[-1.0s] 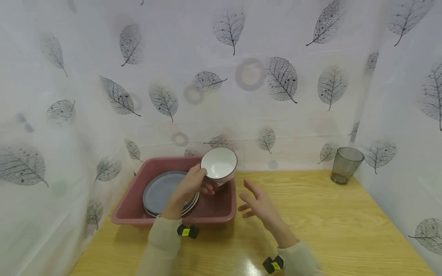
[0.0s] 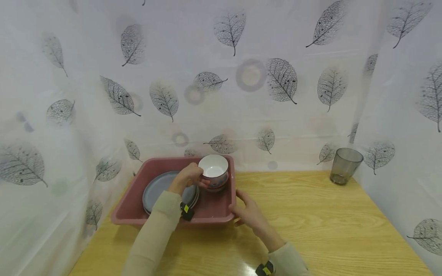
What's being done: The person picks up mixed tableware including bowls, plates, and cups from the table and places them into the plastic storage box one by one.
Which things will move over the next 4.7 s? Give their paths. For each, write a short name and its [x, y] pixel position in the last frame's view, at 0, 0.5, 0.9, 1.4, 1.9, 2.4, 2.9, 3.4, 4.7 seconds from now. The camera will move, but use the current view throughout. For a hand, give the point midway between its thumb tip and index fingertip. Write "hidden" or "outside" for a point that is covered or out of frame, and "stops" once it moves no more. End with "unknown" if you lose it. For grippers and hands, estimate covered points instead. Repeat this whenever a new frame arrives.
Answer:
left hand: [199, 173] [199, 174] [198, 175] [198, 176] [196, 168] [206, 164] [211, 171] [213, 180] [233, 205]
right hand: [231, 198] [231, 198] [231, 198] [231, 197] [242, 197] [262, 197] [297, 191] [340, 184] [350, 170]

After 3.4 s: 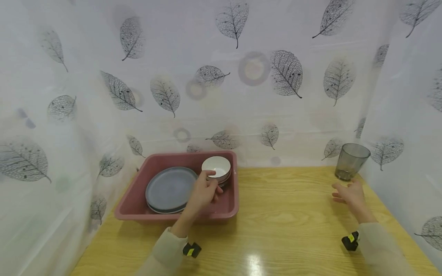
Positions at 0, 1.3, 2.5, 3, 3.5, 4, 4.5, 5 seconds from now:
smoky gray transparent cup: [351, 162] [350, 161] [334, 164] [320, 165] [302, 167] [284, 184] [271, 203] [266, 205]
left hand: [216, 177] [236, 203] [250, 213] [254, 210] [253, 199] [252, 191] [258, 194] [257, 195]
right hand: [345, 180] [356, 167] [335, 169] [318, 168] [300, 171] [281, 189] [267, 209] [263, 212]

